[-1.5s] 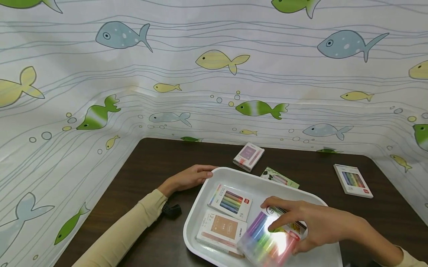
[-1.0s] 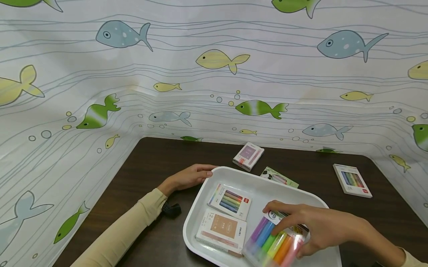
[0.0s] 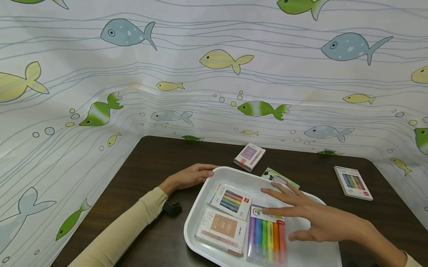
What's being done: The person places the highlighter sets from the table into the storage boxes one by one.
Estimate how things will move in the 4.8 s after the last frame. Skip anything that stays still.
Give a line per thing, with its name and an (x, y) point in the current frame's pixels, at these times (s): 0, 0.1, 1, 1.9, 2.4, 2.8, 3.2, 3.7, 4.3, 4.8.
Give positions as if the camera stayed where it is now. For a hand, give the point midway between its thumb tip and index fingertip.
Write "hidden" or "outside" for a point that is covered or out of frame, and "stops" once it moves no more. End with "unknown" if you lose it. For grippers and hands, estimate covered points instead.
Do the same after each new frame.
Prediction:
right hand: (276, 228) (276, 227) (281, 219) (290, 200) (298, 191) (305, 184) (313, 181) (322, 177) (334, 172) (341, 176)

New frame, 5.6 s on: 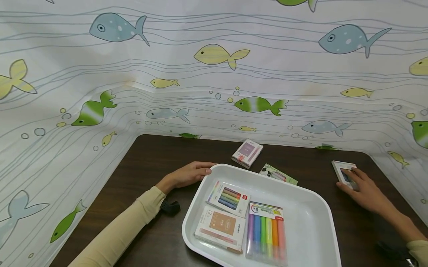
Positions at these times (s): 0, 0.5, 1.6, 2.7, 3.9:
white box of rainbow highlighters: (348, 175) (348, 176) (347, 176) (329, 167) (292, 164)
right hand: (341, 177) (341, 177) (343, 177) (327, 172) (291, 174)

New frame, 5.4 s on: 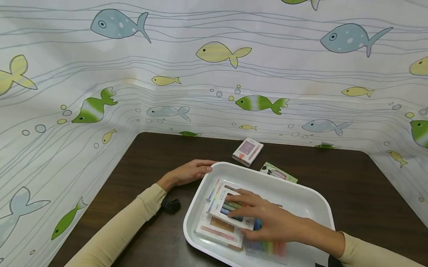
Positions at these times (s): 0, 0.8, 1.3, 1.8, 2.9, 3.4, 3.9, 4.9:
white box of rainbow highlighters: (233, 209) (226, 218) (221, 222) stops
right hand: (232, 228) (224, 239) (222, 235) (229, 222) (244, 192) (250, 184) (255, 174) (263, 158)

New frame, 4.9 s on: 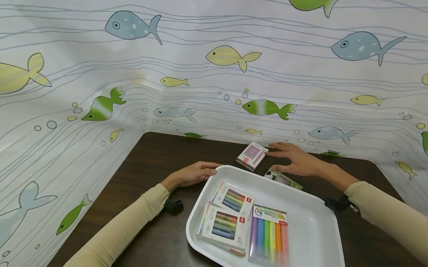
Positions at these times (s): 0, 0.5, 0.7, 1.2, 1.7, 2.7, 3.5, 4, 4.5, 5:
white and purple highlighter box: (252, 156) (252, 156) (252, 156) (252, 156) (253, 156) (252, 155) (256, 152) (258, 151) (251, 161) (242, 176)
right hand: (268, 162) (261, 157) (260, 157) (255, 156) (253, 159) (250, 158) (255, 155) (258, 154) (250, 166) (243, 183)

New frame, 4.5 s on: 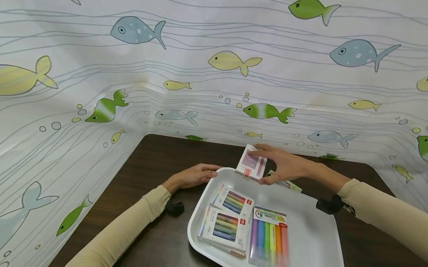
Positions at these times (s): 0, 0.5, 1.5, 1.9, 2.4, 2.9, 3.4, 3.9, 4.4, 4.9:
white and purple highlighter box: (251, 163) (242, 178) (257, 220) (264, 227) (266, 237) (264, 244) stops
right hand: (251, 169) (243, 185) (258, 227) (264, 238) (264, 245) (264, 226) (272, 202) (277, 195) (280, 190) (288, 183)

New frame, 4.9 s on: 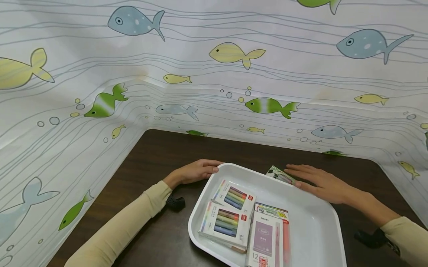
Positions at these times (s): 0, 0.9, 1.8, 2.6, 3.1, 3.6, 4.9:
green cow-print highlighter box: (282, 177) (286, 175) (287, 174) (286, 174) (287, 173) (288, 170) (276, 168)
right hand: (290, 180) (292, 193) (291, 191) (289, 189) (292, 186) (294, 178) (287, 179)

